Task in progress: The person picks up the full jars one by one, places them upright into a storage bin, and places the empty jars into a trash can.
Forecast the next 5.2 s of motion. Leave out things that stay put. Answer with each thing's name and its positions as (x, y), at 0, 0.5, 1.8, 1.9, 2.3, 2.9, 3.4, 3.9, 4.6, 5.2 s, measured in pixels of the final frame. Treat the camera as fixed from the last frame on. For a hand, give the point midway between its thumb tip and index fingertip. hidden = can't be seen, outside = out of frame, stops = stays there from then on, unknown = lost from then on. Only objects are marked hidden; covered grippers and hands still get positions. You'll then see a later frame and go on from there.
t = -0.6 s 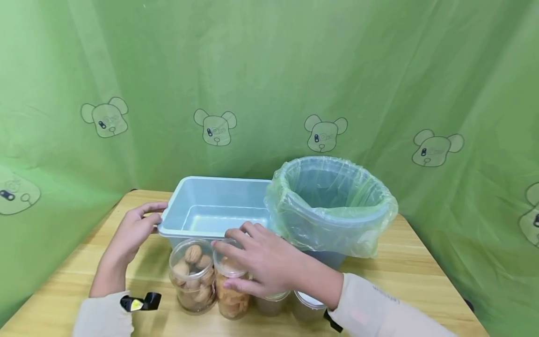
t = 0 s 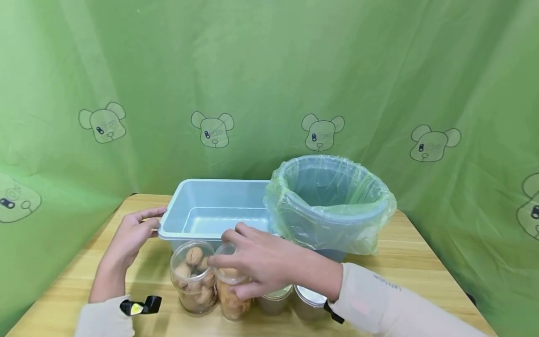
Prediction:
tall clear jar of biscuits: (233, 283) (235, 269) (235, 191) (234, 189) (234, 190) (236, 209) (233, 217) stops
right hand: (235, 274) (237, 258) (233, 173) (232, 171) (230, 172) (234, 201) (231, 216) (231, 216) (216, 234) (190, 265)

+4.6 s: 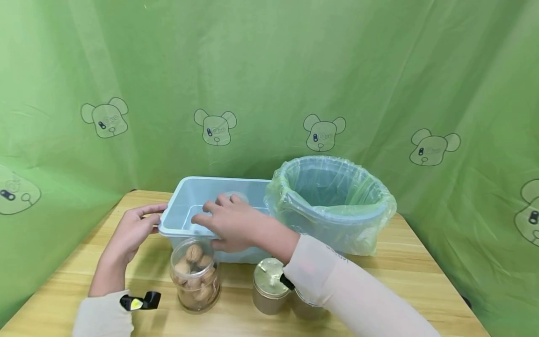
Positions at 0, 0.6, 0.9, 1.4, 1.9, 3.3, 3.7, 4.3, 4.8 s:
clear jar of walnuts: (195, 274) (195, 274) (195, 274) (195, 279) (184, 276) (191, 192) (195, 202) (194, 212) (194, 215)
right hand: (216, 231) (190, 261) (190, 274) (191, 279) (181, 276) (185, 189) (190, 195) (193, 214) (197, 217)

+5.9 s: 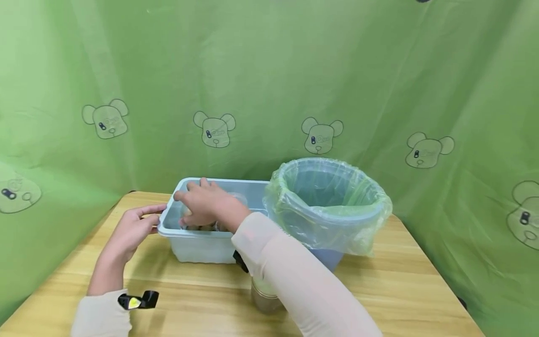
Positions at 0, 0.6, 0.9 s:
right hand: (191, 209) (209, 197) (236, 190)

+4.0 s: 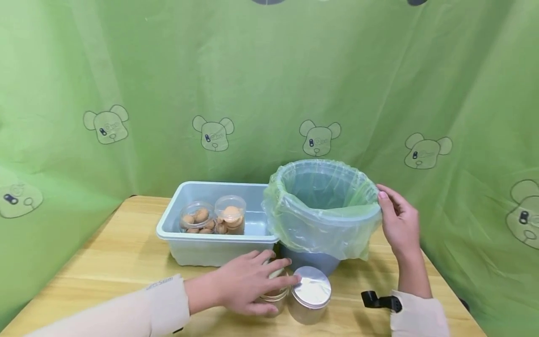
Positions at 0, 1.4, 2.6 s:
empty jar with gold lid: (271, 287) (272, 277) (293, 213)
left hand: (303, 290) (299, 280) (319, 222)

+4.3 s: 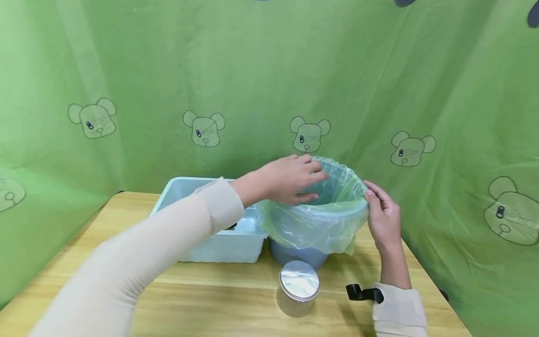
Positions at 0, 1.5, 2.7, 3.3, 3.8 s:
empty jar with silver lid: (297, 287) (297, 287) (311, 299) (327, 268) (321, 219)
left hand: (333, 188) (327, 300) (332, 309) (348, 282) (348, 226)

